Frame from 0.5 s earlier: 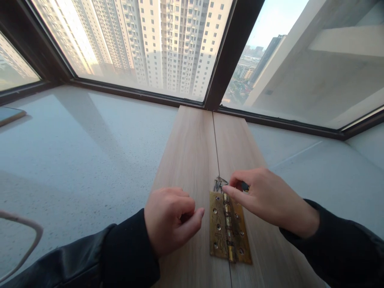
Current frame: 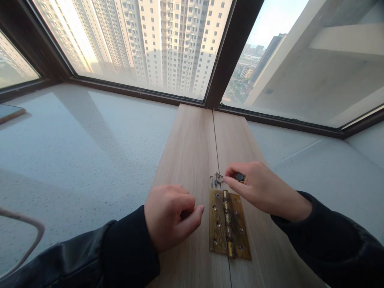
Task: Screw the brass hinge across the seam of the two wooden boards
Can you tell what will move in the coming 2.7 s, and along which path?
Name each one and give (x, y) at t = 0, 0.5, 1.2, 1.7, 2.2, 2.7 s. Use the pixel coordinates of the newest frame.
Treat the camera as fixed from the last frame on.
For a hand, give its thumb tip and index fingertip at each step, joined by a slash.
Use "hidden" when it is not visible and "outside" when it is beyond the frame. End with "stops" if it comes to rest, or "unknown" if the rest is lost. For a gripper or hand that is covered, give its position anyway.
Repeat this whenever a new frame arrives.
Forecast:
yellow and black screwdriver: (241, 178) (262, 192) (242, 209) (239, 214) (239, 212) (239, 210)
small metal screw: hidden (242, 200) (216, 207) stops
right hand: (224, 177)/(228, 185) (246, 199)/(249, 205) (227, 207)/(222, 213) (223, 211)/(218, 216) (211, 208)/(211, 214) (221, 205)/(214, 207)

